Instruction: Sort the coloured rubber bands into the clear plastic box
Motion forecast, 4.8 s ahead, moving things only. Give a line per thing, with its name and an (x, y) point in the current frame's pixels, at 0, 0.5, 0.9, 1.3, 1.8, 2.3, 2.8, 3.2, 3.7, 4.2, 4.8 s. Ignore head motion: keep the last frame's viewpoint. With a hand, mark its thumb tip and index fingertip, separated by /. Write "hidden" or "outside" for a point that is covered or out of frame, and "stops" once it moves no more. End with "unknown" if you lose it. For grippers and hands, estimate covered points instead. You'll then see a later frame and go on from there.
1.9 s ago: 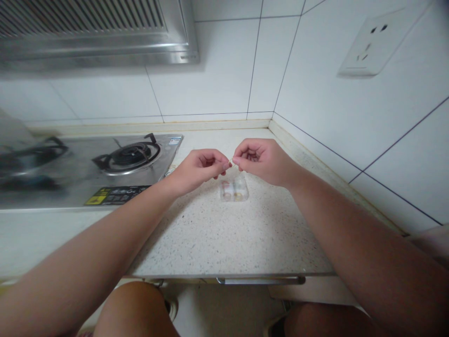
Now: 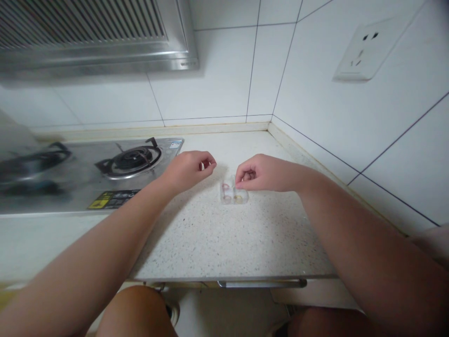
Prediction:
yellow rubber band: (234, 186) (238, 197) stops
left hand: (214, 166)/(213, 168) (197, 157)/(196, 159) (179, 161)/(179, 160) (186, 168)/(184, 169) (184, 171)/(183, 172) (186, 171)/(183, 173) (186, 175)/(186, 176) (185, 176)/(186, 177) (184, 177)/(188, 175) (184, 171)/(186, 172) (190, 170)/(192, 170)
right hand: (238, 188)/(239, 190) (240, 193)/(242, 197) (244, 171)/(246, 175) (245, 171)/(246, 175) (244, 174)/(245, 178) (243, 176)/(244, 180) stops

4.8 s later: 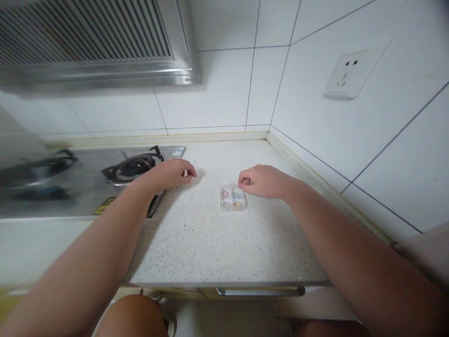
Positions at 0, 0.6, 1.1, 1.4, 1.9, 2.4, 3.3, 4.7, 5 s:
pale pink rubber band: (194, 179) (210, 183) (210, 185) (210, 185) (210, 186) (211, 185) (219, 184) (222, 180) (221, 180)
left hand: (191, 178)/(193, 177) (206, 183)/(209, 182) (207, 184)/(208, 184) (208, 184)/(208, 184) (207, 185)/(207, 184) (206, 185)/(207, 185) (218, 184)/(218, 186) (222, 184)/(218, 185) (222, 185)/(218, 184)

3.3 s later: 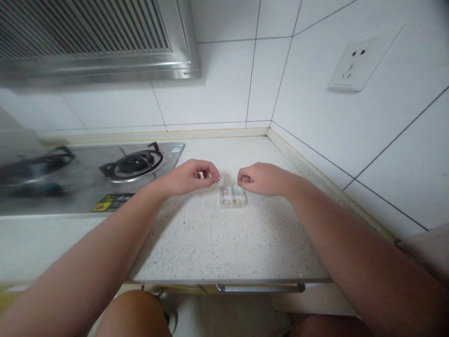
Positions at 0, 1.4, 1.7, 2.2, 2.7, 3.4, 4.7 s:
pale pink rubber band: (218, 181) (221, 177) (221, 177) (220, 176) (218, 174) (226, 178) (228, 173)
left hand: (218, 181)/(217, 182) (222, 181)/(218, 181) (221, 181)/(217, 180) (221, 178)/(217, 179) (220, 173)/(216, 180) (227, 180)/(223, 188) (229, 173)/(224, 177)
right hand: (242, 183)/(242, 186) (241, 183)/(241, 186) (241, 183)/(241, 186) (242, 183)/(242, 186) (242, 183)/(241, 186) (229, 176)/(226, 171) (230, 171)/(234, 172)

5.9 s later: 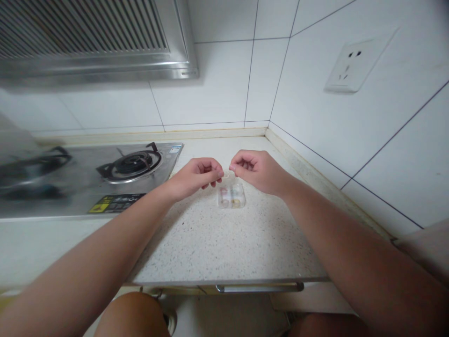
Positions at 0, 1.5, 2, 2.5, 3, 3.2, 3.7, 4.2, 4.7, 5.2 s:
pale pink rubber band: (223, 175) (220, 176) (219, 176) (218, 177) (221, 177) (224, 177) (224, 179) (226, 194) (224, 198) (224, 202)
left hand: (226, 173)/(220, 177) (226, 175)/(222, 180) (224, 177)/(221, 181) (223, 178)/(220, 181) (225, 177)/(222, 180) (226, 178)/(221, 181) (228, 178)/(222, 181) (225, 196)/(220, 199) (221, 196)/(215, 201) (206, 176)/(208, 176)

